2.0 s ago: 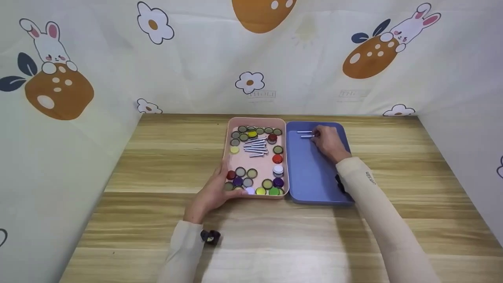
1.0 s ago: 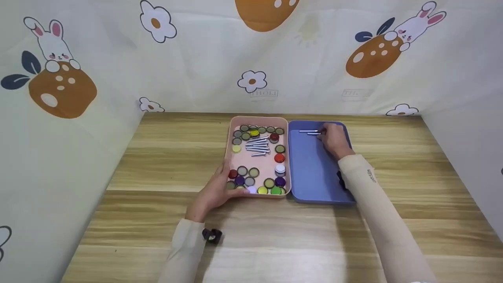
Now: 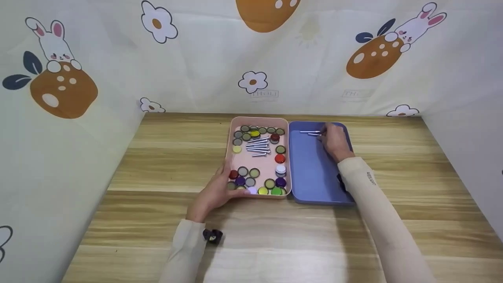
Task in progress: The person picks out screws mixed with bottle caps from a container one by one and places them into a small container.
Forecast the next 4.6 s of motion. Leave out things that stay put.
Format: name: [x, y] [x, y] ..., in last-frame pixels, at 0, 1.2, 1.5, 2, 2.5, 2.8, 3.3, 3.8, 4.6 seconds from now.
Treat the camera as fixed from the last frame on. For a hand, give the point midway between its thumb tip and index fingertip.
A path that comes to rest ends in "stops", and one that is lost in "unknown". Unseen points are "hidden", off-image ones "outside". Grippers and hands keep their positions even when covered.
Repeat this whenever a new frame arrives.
right hand: [318, 137] [310, 141] [305, 142] [296, 143] [291, 139] [283, 141] [271, 144] [261, 144] [258, 154]

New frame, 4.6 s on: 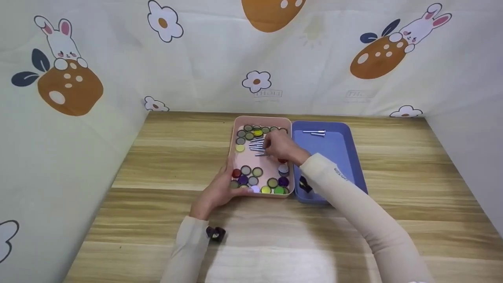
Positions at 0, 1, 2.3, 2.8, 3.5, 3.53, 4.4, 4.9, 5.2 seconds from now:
short silver screw: [262, 155] [262, 156] [263, 157] [262, 157] [264, 147] [264, 147] [280, 135] [291, 133] [297, 131]
right hand: [262, 153] [264, 160] [266, 162] [266, 160] [267, 147] [267, 146] [282, 136] [292, 135] [298, 134]

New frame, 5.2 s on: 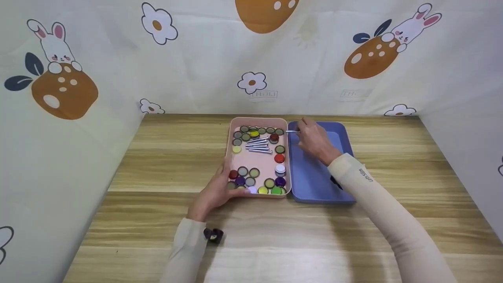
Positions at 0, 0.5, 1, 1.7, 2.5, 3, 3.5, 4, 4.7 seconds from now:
short silver screw: [293, 131] [303, 132] [308, 133] [310, 136] stops
right hand: [294, 134] [305, 135] [311, 135] [312, 137] [315, 138] [316, 138] [315, 137] [316, 137] [309, 134]

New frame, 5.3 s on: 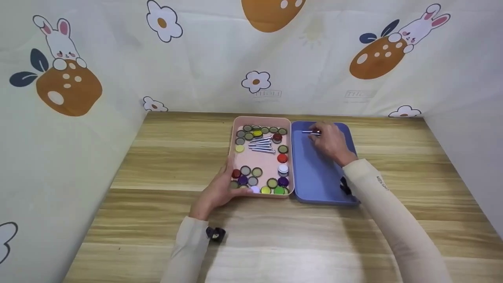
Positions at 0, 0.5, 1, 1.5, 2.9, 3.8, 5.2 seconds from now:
right hand: [307, 135] [300, 136] [294, 141] [286, 143] [268, 152] [268, 158] [272, 158]

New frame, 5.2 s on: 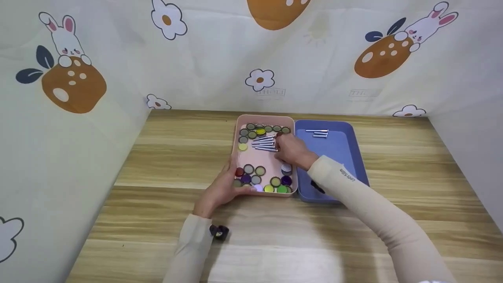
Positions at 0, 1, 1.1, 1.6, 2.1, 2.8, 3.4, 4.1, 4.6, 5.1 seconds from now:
long silver screw: [266, 149] [266, 150] [266, 150] [267, 151] [266, 150] [269, 146] [275, 141] [285, 138] [292, 139] [302, 138]
right hand: [275, 157] [272, 157] [273, 157] [274, 155] [272, 154] [275, 150] [281, 146] [290, 143] [299, 143] [308, 142]

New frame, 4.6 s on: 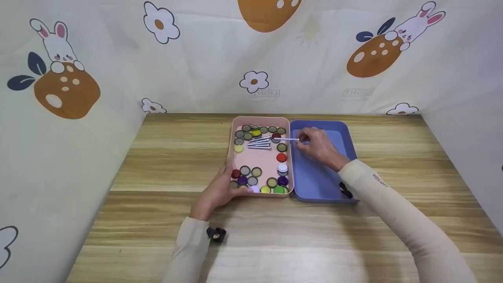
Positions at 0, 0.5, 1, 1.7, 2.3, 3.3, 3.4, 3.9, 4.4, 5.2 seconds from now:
long silver screw: [288, 139] [298, 139] [304, 137] [310, 138] stops
right hand: [294, 143] [304, 142] [309, 140] [318, 140] [321, 140] [319, 142] [319, 142] [319, 143] [321, 144] [314, 140]

